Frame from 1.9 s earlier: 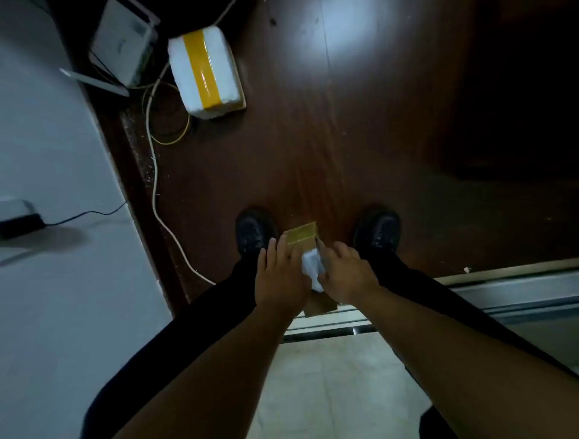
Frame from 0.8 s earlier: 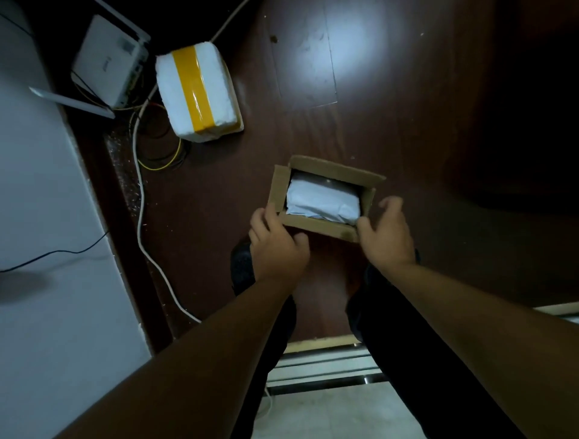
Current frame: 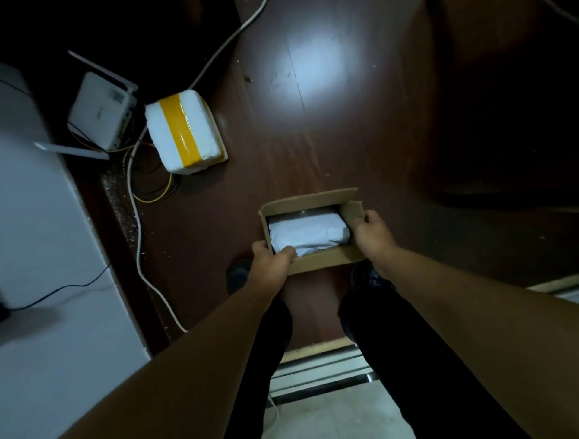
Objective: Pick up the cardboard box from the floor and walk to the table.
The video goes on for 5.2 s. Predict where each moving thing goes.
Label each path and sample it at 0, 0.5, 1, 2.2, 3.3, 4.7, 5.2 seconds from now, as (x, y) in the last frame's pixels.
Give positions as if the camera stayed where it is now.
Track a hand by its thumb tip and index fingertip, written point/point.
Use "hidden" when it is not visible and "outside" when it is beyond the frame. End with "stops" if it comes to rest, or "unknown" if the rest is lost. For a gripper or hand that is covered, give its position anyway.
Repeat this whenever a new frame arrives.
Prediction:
small cardboard box with yellow label: (310, 232) (443, 414) hidden hidden hidden hidden hidden
right hand: (352, 215)/(351, 222) outside/(568, 241) unknown

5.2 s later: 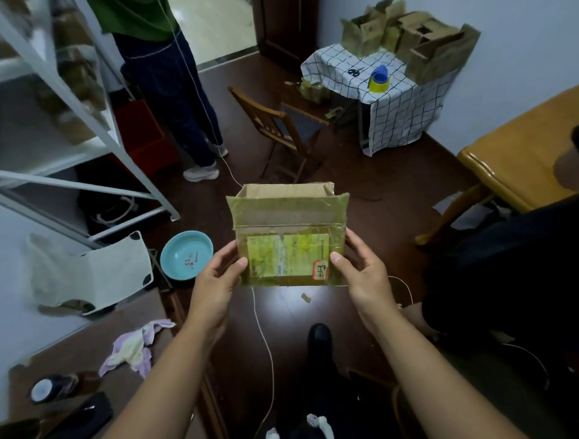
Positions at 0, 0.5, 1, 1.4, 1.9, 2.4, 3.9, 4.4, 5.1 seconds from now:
small cardboard box with yellow label: (289, 237) (336, 145) (350, 96) (343, 50) (374, 29) outside outside outside outside
left hand: (245, 261)/(241, 240) (296, 157)/(297, 139) (315, 102)/(317, 90) (312, 54)/(314, 43) (347, 32)/(350, 20) outside outside outside outside
right hand: (334, 256)/(344, 226) (369, 165)/(376, 146) (374, 115)/(385, 103) (365, 64)/(377, 54) (391, 42)/(403, 36) (429, 9)/(438, 4) outside outside outside

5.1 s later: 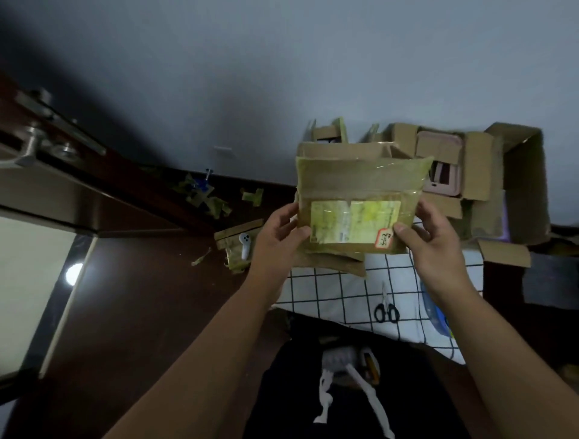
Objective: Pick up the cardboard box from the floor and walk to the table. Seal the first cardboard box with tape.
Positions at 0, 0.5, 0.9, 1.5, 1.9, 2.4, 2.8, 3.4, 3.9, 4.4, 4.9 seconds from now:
small cardboard box with yellow label: (357, 201) (417, 206) (447, 222) (449, 268) (443, 343) (401, 384) (401, 355) (401, 340) (403, 346) (406, 347) (418, 355)
blue tape dispenser with yellowish tape roll: (436, 312) (436, 312) (436, 312) (436, 312) (436, 312) (436, 312) (436, 312) (436, 312) (436, 312) (452, 310) (464, 309)
left hand: (305, 230)/(300, 206) (363, 228)/(360, 204) (405, 240)/(386, 223) (409, 267)/(402, 262) (419, 319)/(412, 291) (379, 361)/(374, 345) (370, 320)/(359, 306) (368, 304)/(374, 284) (392, 336)/(385, 299) (392, 333)/(378, 295) (405, 336)/(392, 299)
right hand: (398, 226)/(408, 197) (451, 235)/(469, 209) (464, 255)/(483, 228) (467, 284)/(473, 262) (471, 319)/(480, 302) (435, 348)/(438, 324) (423, 324)/(425, 319) (413, 312)/(443, 284) (413, 327)/(410, 303) (436, 328)/(448, 323) (463, 329)/(470, 328)

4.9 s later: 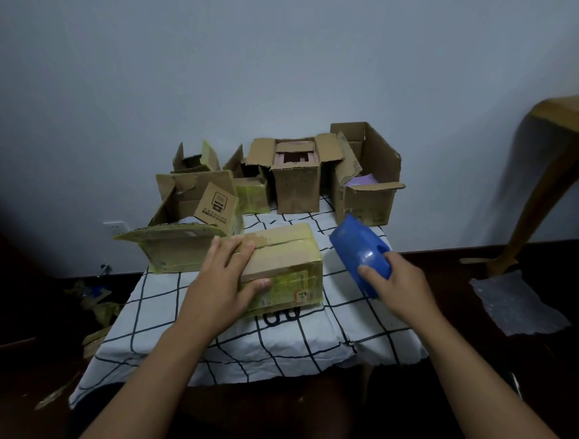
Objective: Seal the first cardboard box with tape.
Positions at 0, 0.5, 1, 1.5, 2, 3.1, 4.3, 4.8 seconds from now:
small cardboard box with yellow label: (274, 269) (288, 273) (283, 263) stops
blue tape dispenser with yellowish tape roll: (362, 253) (333, 221) (315, 225) (318, 226) (312, 222) (310, 222) (341, 206) (339, 222)
left hand: (270, 276)/(251, 242) (291, 278)/(277, 244) (283, 202)/(278, 198) (296, 192)/(297, 203) (274, 184)/(279, 178) (178, 208)/(181, 210) (220, 230)/(226, 237) (222, 241)/(226, 245)
right hand: (361, 265)/(374, 267) (339, 203)/(338, 195) (312, 205)/(310, 198) (308, 200)/(305, 194) (305, 197)/(304, 194) (309, 223)/(306, 183) (343, 197)/(325, 175) (335, 219)/(323, 194)

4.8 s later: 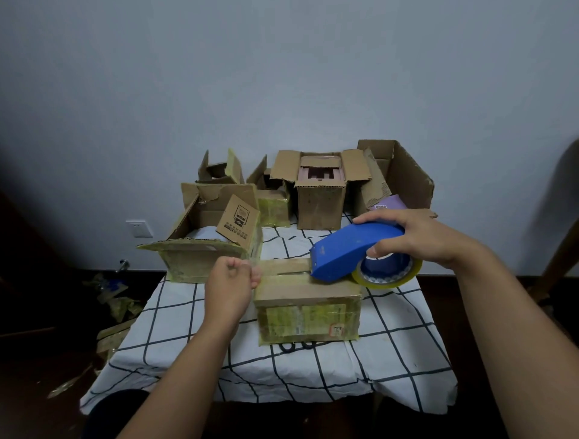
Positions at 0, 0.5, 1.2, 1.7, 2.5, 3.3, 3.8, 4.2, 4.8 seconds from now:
blue tape dispenser with yellowish tape roll: (366, 252) (366, 250) (363, 254) (361, 256) (363, 263) (364, 268) (365, 268) (369, 268) (410, 280)
left hand: (243, 261)/(247, 265) (245, 265)/(245, 267) (253, 288)/(249, 284) (294, 295)/(270, 260) (325, 294)/(309, 251) (332, 298)/(314, 256) (323, 295)/(310, 255) (327, 297)/(314, 257) (322, 295)/(317, 259)
right hand: (364, 251)/(352, 222) (368, 248)/(349, 217) (359, 247)/(343, 221) (357, 254)/(344, 225) (364, 259)/(354, 226) (337, 266)/(334, 248) (323, 272)/(308, 238) (342, 271)/(329, 236) (387, 279)/(368, 240)

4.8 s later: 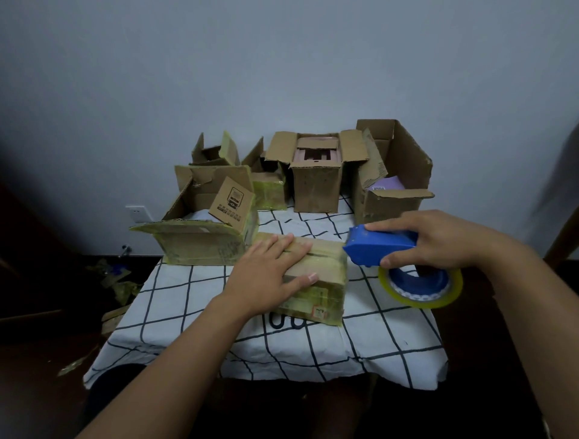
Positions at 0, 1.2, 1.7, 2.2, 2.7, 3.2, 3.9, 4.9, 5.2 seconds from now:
small cardboard box with yellow label: (299, 279) (313, 275) (316, 276) (317, 279) (318, 278) (316, 275) (324, 272) stops
blue tape dispenser with yellowish tape roll: (400, 259) (404, 317) (417, 338) (412, 342) (405, 341) (443, 359) (409, 291) (387, 253) (327, 219)
left hand: (312, 274)/(309, 239) (345, 295)/(351, 255) (345, 293)/(361, 258) (343, 292)/(360, 258) (351, 289)/(361, 261) (355, 292)/(360, 259) (342, 292)/(348, 256) (337, 293)/(317, 246) (334, 294)/(308, 250)
right hand: (377, 258)/(359, 219) (394, 317)/(387, 270) (404, 335)/(394, 286) (394, 335)/(388, 287) (370, 320)/(365, 304) (404, 332)/(396, 307) (403, 273)/(415, 241) (380, 239)/(403, 203) (320, 204)/(342, 172)

